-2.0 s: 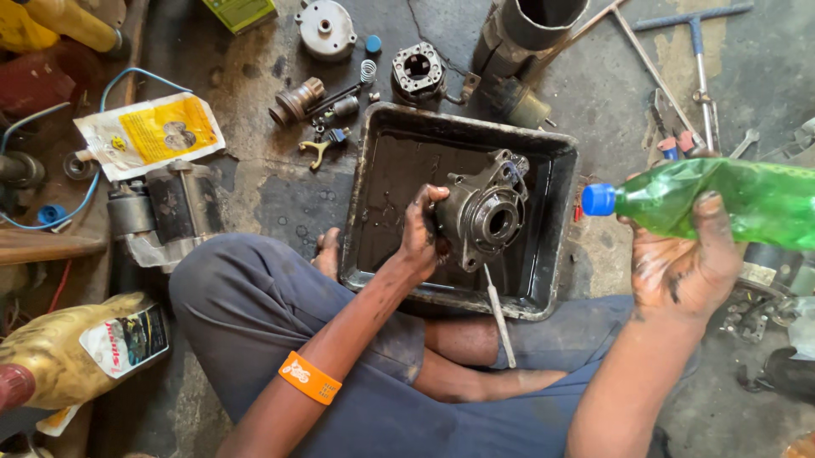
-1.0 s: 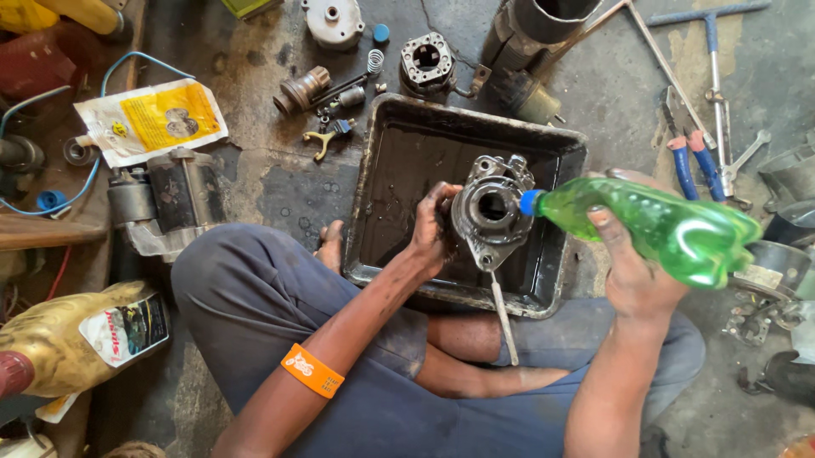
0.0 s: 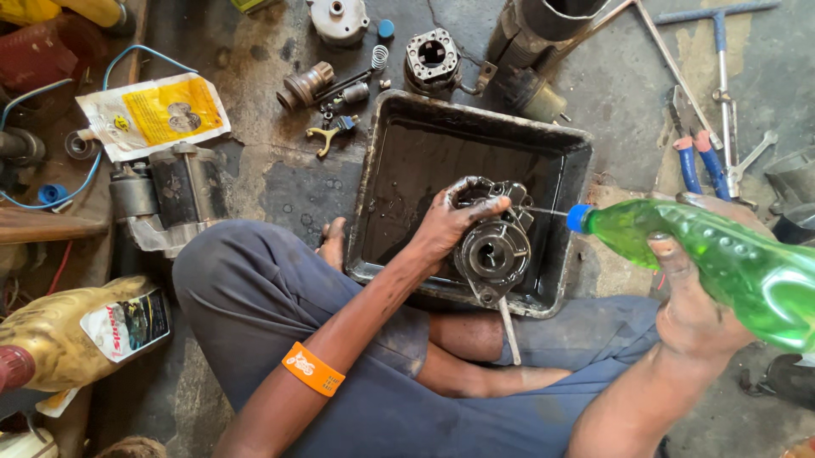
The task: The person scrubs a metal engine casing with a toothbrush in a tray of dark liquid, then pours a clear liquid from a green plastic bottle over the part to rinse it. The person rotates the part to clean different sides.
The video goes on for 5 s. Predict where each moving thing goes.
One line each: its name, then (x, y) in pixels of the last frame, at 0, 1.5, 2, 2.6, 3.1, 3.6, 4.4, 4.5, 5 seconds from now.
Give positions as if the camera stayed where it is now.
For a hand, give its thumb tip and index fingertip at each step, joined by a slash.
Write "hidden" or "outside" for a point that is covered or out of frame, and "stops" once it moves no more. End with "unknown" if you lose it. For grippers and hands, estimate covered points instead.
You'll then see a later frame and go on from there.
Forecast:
metal engine casing: (494, 246) (497, 229) (503, 232) (498, 229) (505, 219) (500, 248) (471, 235) (471, 234) (475, 246)
green plastic bottle with blue cap: (711, 261) (689, 243) (688, 245) (675, 240) (702, 243) (677, 236) (681, 237) (671, 240) (664, 238)
left hand: (502, 204)/(499, 197) (515, 247)/(496, 189) (508, 260)/(510, 192) (504, 256)/(514, 199) (517, 253)/(508, 193) (510, 222)/(502, 199) (467, 192)/(482, 205) (467, 193)/(483, 207) (474, 199)/(483, 208)
right hand: (657, 239)/(693, 220) (627, 215)/(656, 200) (625, 218)/(651, 206) (622, 211)/(646, 201) (645, 218)/(676, 199) (620, 213)/(643, 199) (632, 220)/(657, 200) (621, 221)/(642, 203) (617, 224)/(630, 211)

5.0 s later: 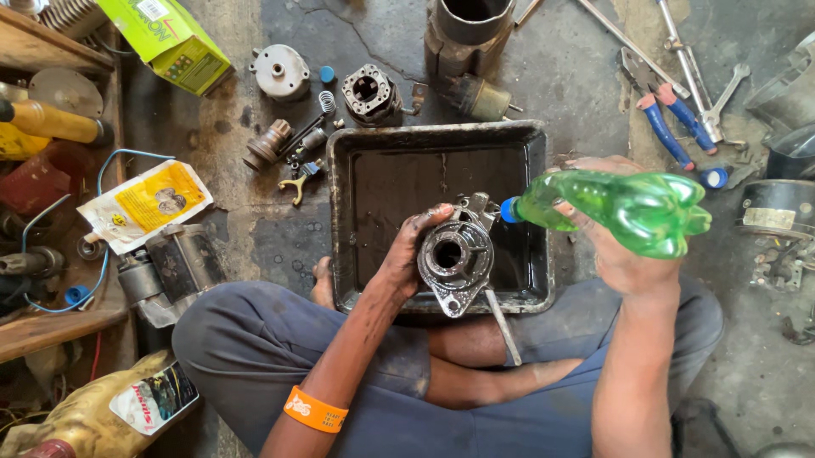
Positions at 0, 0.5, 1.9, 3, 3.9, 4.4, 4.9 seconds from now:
metal engine casing: (457, 254) (452, 254) (436, 244) (449, 222) (445, 236) stops
green plastic bottle with blue cap: (614, 209) (609, 202) (634, 211) (637, 214) (634, 224) (599, 218) (569, 221)
left hand: (443, 210)/(458, 215) (439, 209)/(455, 216) (433, 218)/(434, 193) (463, 248)/(448, 191) (419, 201)/(435, 204) stops
right hand: (564, 206)/(573, 190) (561, 201)/(574, 184) (572, 196)/(583, 175) (577, 206)/(594, 177) (581, 214)/(592, 193) (546, 218)/(554, 198) (525, 228)/(525, 208)

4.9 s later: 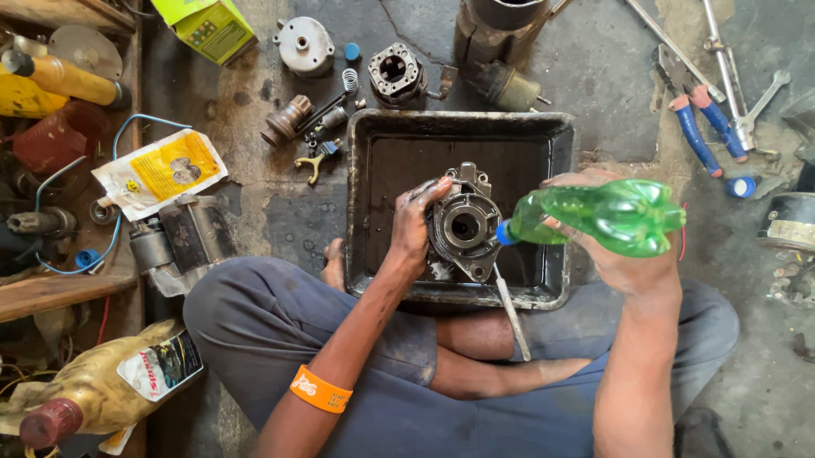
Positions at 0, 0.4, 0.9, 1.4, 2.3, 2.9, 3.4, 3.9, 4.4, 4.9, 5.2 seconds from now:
metal engine casing: (463, 223) (471, 230) (467, 227) (468, 227) (456, 210) (455, 199) (455, 196) (457, 195) (455, 191) (454, 191) (447, 193)
green plastic bottle with blue cap: (599, 216) (584, 209) (595, 198) (600, 185) (697, 199) (662, 230) (645, 229) (615, 220) (583, 220) (627, 203) (630, 181)
left hand: (441, 185)/(457, 187) (457, 190)/(467, 189) (458, 193)/(466, 185) (466, 193)/(462, 176) (438, 180)/(433, 159) (418, 176)/(438, 181) (415, 174)/(435, 179) (420, 173)/(430, 173) (427, 169)/(429, 164) (411, 174)/(435, 174) (409, 173)/(432, 169)
right hand: (550, 220)/(553, 199) (538, 206)/(545, 186) (546, 201)/(557, 183) (554, 189)/(565, 162) (651, 187)/(679, 150) (603, 217)/(628, 185) (582, 220)/(596, 196) (550, 215)/(557, 192) (534, 220)/(538, 187) (573, 202)/(589, 174) (584, 189)/(623, 146)

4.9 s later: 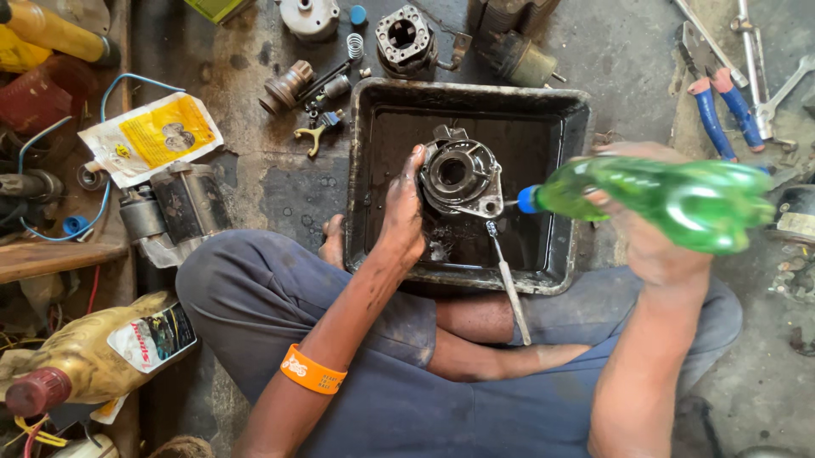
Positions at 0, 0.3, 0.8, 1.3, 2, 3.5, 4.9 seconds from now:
metal engine casing: (460, 174) (453, 175) (471, 160) (503, 156) (523, 163) (520, 157) (529, 162)
green plastic bottle with blue cap: (652, 198) (656, 176) (645, 195) (771, 277) (812, 325) (786, 254) (811, 290)
left hand: (416, 153)/(441, 154) (414, 152)/(439, 149) (435, 129)/(460, 130) (472, 119)/(509, 136) (511, 150)/(534, 145) (524, 211)/(521, 139) (509, 216)/(510, 107)
right hand: (594, 194)/(614, 165) (606, 180)/(653, 137) (654, 192)/(626, 183) (772, 265)/(764, 241) (718, 284)/(769, 250) (714, 247)/outside (757, 259)/outside

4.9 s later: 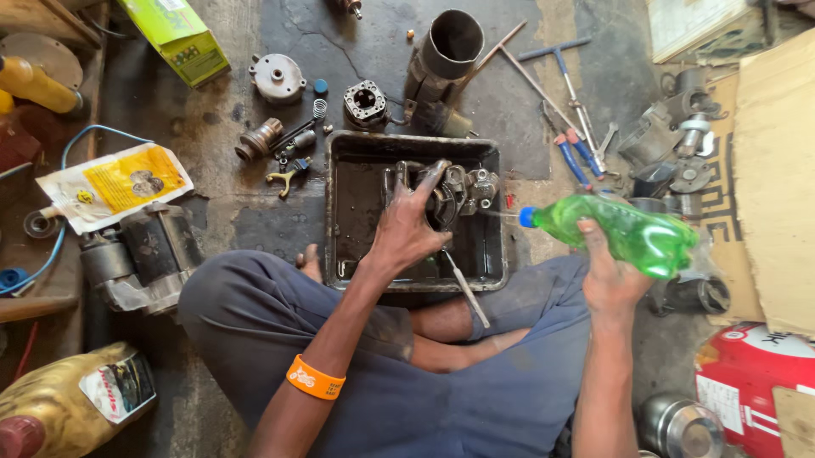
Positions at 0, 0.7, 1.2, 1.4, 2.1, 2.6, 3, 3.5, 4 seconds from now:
metal engine casing: (456, 193) (450, 198) (452, 197) (452, 193) (436, 178) (434, 181) (442, 185) (432, 196) (449, 231)
green plastic bottle with blue cap: (611, 232) (574, 194) (568, 171) (575, 180) (554, 184) (552, 195) (593, 216) (606, 259) (548, 247)
left hand: (447, 235)/(441, 159) (446, 236)/(440, 161) (447, 239)/(444, 164) (445, 234)/(446, 163) (428, 224)/(456, 165) (424, 224)/(452, 166) (447, 218)/(413, 162) (419, 189)/(430, 189) (437, 216)/(444, 222)
right hand: (586, 222)/(608, 203) (549, 178)/(569, 157) (540, 171)/(561, 148) (546, 174)/(564, 150) (528, 181)/(556, 156) (524, 190)/(542, 170) (586, 211)/(592, 198) (600, 257)/(608, 236) (524, 236)/(542, 219)

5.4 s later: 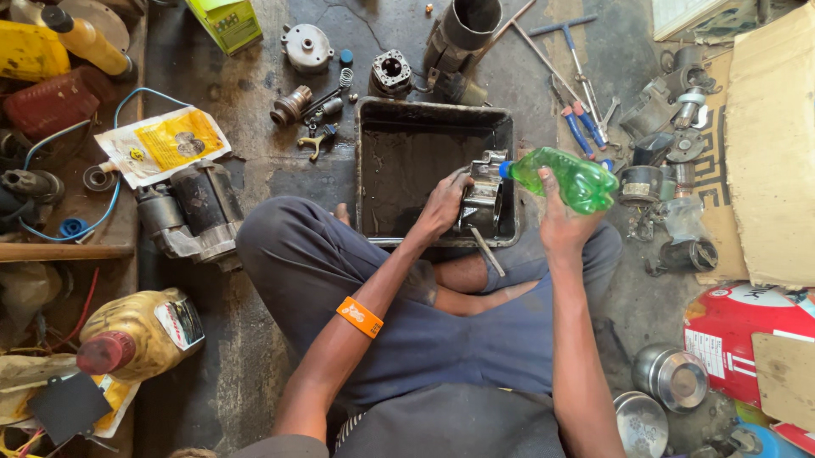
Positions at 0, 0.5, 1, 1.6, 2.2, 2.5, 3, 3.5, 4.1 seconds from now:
metal engine casing: (481, 192) (482, 180) (484, 180) (473, 177) (475, 166) (465, 172) (472, 184) (463, 174) (467, 161)
green plastic bottle with blue cap: (564, 178) (553, 199) (571, 193) (570, 207) (604, 187) (602, 198) (593, 196) (566, 236) (552, 224)
left hand: (466, 178)/(472, 183) (469, 178)/(476, 155) (470, 176)/(471, 157) (479, 178)/(450, 159) (483, 192)/(465, 143) (457, 164)/(458, 161) (449, 166)/(470, 172) (441, 159)/(465, 168) (441, 154)/(472, 154)
right hand: (544, 172)/(565, 165) (535, 192)/(548, 188) (552, 187)/(568, 183) (550, 200)/(564, 197) (583, 182)/(602, 173) (584, 191)/(605, 183) (570, 190)/(587, 176) (553, 220)/(573, 208) (535, 214)/(552, 205)

